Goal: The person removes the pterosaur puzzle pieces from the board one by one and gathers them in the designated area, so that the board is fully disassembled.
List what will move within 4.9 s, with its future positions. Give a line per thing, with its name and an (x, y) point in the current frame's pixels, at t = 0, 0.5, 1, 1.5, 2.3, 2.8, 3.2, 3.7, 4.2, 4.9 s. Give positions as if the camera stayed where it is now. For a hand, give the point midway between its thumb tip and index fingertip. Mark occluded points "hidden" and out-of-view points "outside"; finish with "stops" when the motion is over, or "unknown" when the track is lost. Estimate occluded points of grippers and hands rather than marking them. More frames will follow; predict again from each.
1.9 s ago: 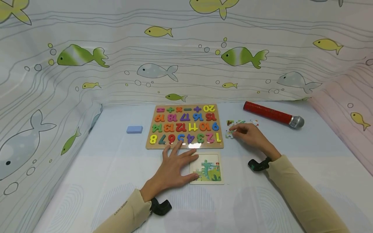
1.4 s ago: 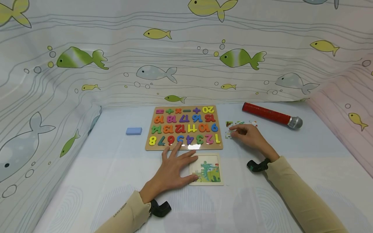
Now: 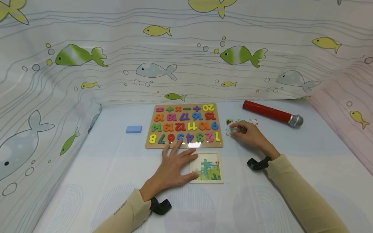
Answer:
right hand: (228, 131) (215, 142) (204, 163) stops

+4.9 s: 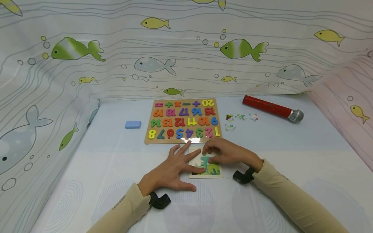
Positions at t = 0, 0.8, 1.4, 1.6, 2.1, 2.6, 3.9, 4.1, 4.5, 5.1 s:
teal cross-shaped puzzle piece: (206, 161) (205, 159) (209, 154) (215, 146) (228, 134) (238, 128) (242, 128) stops
right hand: (202, 159) (202, 158) (207, 147) (213, 141) (226, 130) (237, 124) (237, 129) (237, 129) (238, 128) (236, 125)

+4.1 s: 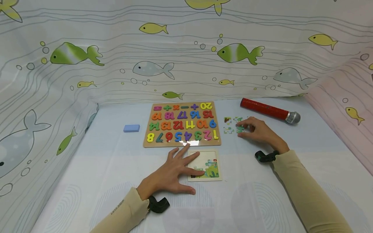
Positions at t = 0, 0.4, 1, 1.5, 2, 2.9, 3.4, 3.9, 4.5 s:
green and teal puzzle piece with red spot: (212, 164) (212, 164) (212, 164) (212, 164) (212, 164) (211, 162) (212, 163) (211, 162) (215, 155)
right hand: (236, 131) (236, 131) (234, 127) (213, 150) (207, 168) (207, 169) (208, 167) (207, 166) (212, 156)

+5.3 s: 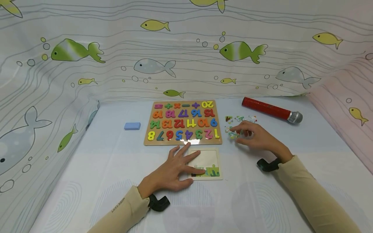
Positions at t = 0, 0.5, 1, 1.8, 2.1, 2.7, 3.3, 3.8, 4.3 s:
green and teal puzzle piece with red spot: (234, 135) (244, 130) (251, 129) stops
right hand: (231, 137) (241, 131) (250, 130) (251, 130) (251, 129) (245, 127) (216, 145) (198, 166) (196, 169)

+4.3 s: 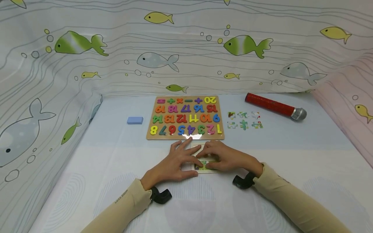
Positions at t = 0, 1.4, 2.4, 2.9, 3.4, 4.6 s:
green corner puzzle piece with dark patch: (199, 166) (200, 166) (199, 165) (204, 156) (217, 141) (232, 137)
right hand: (198, 164) (196, 164) (195, 162) (201, 151) (215, 137) (229, 134)

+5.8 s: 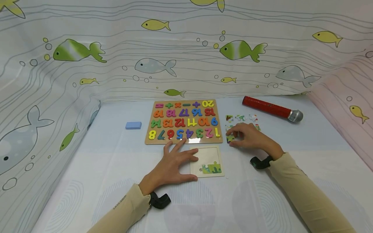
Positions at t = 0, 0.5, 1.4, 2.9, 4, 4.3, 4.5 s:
right hand: (225, 141) (226, 141) (212, 155) (204, 169) stops

